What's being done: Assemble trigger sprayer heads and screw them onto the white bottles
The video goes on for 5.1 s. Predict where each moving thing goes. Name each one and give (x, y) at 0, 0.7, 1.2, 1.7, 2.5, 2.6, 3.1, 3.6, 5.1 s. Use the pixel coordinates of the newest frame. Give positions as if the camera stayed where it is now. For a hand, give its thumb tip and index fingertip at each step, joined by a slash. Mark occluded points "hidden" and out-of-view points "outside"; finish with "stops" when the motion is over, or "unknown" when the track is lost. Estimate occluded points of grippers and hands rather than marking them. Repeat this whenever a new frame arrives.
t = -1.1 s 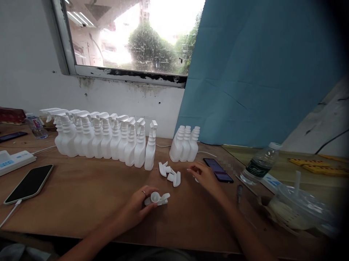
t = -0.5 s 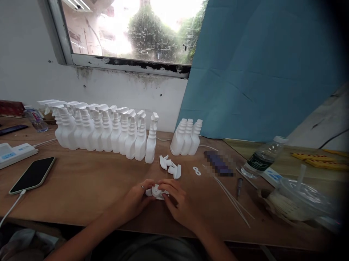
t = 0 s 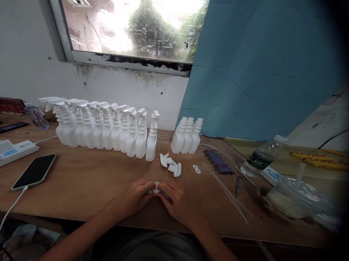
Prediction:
white plastic bottle: (178, 138) (178, 138) (178, 138) (178, 138) (178, 138) (178, 138) (178, 138) (178, 138) (185, 138)
thin translucent dip tube: hidden hidden (219, 180) (221, 155) (172, 151) (171, 150) (166, 146) (167, 147) hidden
left hand: (153, 195)/(156, 192) (153, 195)/(159, 191) (154, 196)/(158, 184) (155, 196)/(159, 184) (156, 197)/(163, 186) (156, 197)/(163, 185) (157, 196)/(160, 192) (158, 198)/(163, 192) (188, 143)/(189, 129)
right hand: (161, 194)/(155, 190) (164, 200)/(152, 188) (225, 183)/(225, 186) (222, 170)/(221, 171) (171, 156)/(167, 169) (170, 157)/(166, 170) (165, 159)/(163, 173) (164, 161)/(161, 173) unknown

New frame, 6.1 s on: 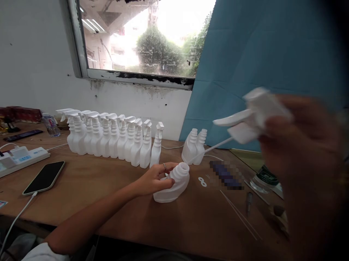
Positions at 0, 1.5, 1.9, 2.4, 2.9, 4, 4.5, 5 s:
white trigger sprayer head: (259, 115) (183, 160) (184, 160) (183, 161) (180, 153) (215, 161) (237, 153) (176, 127)
white plastic bottle: (171, 186) (174, 199) (174, 200) (172, 201) (166, 199) (176, 188) (180, 171) (167, 149)
left hand: (175, 182)/(186, 170) (178, 160)/(179, 154) (176, 160)/(178, 154) (176, 161)/(176, 155) (158, 161)/(159, 148) (163, 200)/(164, 181) (163, 199)/(163, 179) (160, 202)/(165, 196)
right hand: (249, 116)/(245, 105) (178, 171)/(175, 159) (177, 169)/(176, 155) (177, 170)/(177, 163) (174, 157)/(175, 154) (196, 163)/(195, 160) (202, 158)/(204, 155) (169, 135)/(171, 134)

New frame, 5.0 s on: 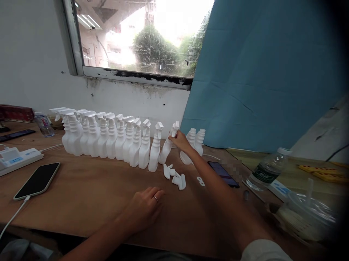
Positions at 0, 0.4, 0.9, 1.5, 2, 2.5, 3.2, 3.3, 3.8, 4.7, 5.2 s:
white trigger sprayer head: (168, 171) (168, 171) (174, 179) (169, 197) (165, 206) stops
thin translucent dip tube: (244, 216) (244, 216) (244, 216) (244, 216) (244, 216) (244, 216) (244, 216) (244, 216) (219, 193) (178, 160) (173, 163)
small white ring gasket: (199, 179) (199, 179) (199, 179) (201, 179) (164, 200) (162, 201) hidden hidden hidden hidden hidden
left hand: (160, 203)/(164, 197) (161, 205)/(164, 202) (167, 188)/(172, 177) (166, 202)/(167, 188) (161, 215)/(162, 200) (162, 213)/(164, 210) (160, 213)/(161, 205) (160, 213)/(162, 205) (161, 213)/(163, 203) (163, 216)/(164, 201) (163, 216)/(164, 201)
right hand: (168, 135)/(170, 134) (166, 139)/(166, 135) (197, 170)/(197, 171) (201, 178)/(201, 179) (170, 207)/(164, 207) (167, 211)/(160, 207) (188, 195)/(183, 187) (200, 192)/(196, 189) (226, 196)/(224, 200) (175, 169)/(176, 186) (172, 171)/(172, 187)

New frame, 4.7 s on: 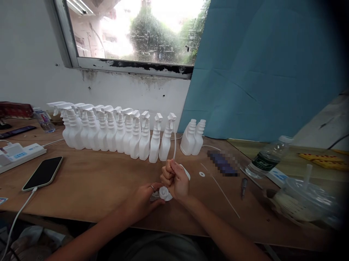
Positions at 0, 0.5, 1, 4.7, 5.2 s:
white plastic bottle: (188, 141) (188, 141) (188, 141) (197, 154) (188, 168)
thin translucent dip tube: (175, 147) (170, 150) (168, 155) hidden hidden
left hand: (163, 202)/(164, 189) (163, 202)/(164, 189) (164, 202)/(162, 194) (191, 161)/(205, 142) (185, 178)/(201, 159)
right hand: (174, 158)/(175, 174) (170, 160)/(171, 175) (168, 165)/(168, 180) unknown

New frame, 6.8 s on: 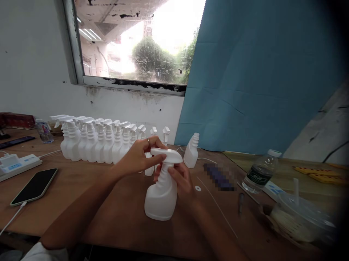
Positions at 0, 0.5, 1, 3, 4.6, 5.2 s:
white trigger sprayer head: (167, 156) (163, 157) (161, 159) (213, 130) (172, 133) (172, 132)
white plastic bottle: (161, 197) (157, 199) (155, 201) (198, 175) (168, 158) (168, 158)
left hand: (168, 157)/(166, 153) (164, 158)/(157, 155) (162, 160)/(155, 155) outside/(170, 259) (163, 235)/(165, 229) (170, 201)/(181, 191)
right hand: (167, 167)/(164, 163) (162, 166)/(162, 158) (164, 167)/(160, 164) (212, 143)/(212, 133) (171, 145)/(174, 139) (196, 190)/(192, 193)

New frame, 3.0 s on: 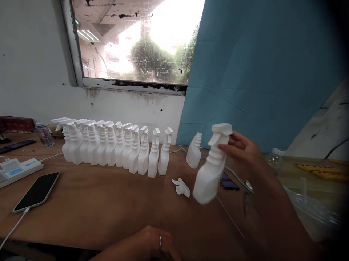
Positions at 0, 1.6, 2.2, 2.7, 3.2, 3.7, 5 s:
white trigger sprayer head: (221, 132) (175, 134) stops
white trigger sprayer head: (182, 188) (182, 188) (183, 188) (181, 194) (174, 199) (174, 203) (174, 204)
white plastic bottle: (208, 179) (171, 160) stops
small white ring gasket: (202, 190) (202, 190) (200, 189) (190, 202) (177, 195) (177, 197) (174, 197)
left hand: outside (169, 239)/(171, 233) (176, 204)/(186, 193) (179, 200)/(183, 189) (171, 202)/(178, 194) (174, 207)/(177, 199) (173, 212)/(174, 204)
right hand: (218, 145)/(218, 134) (174, 146)/(176, 140) (201, 192)/(197, 195) (192, 201)/(190, 205) (183, 201)/(177, 198) (184, 207)/(176, 199) (183, 205)/(177, 198)

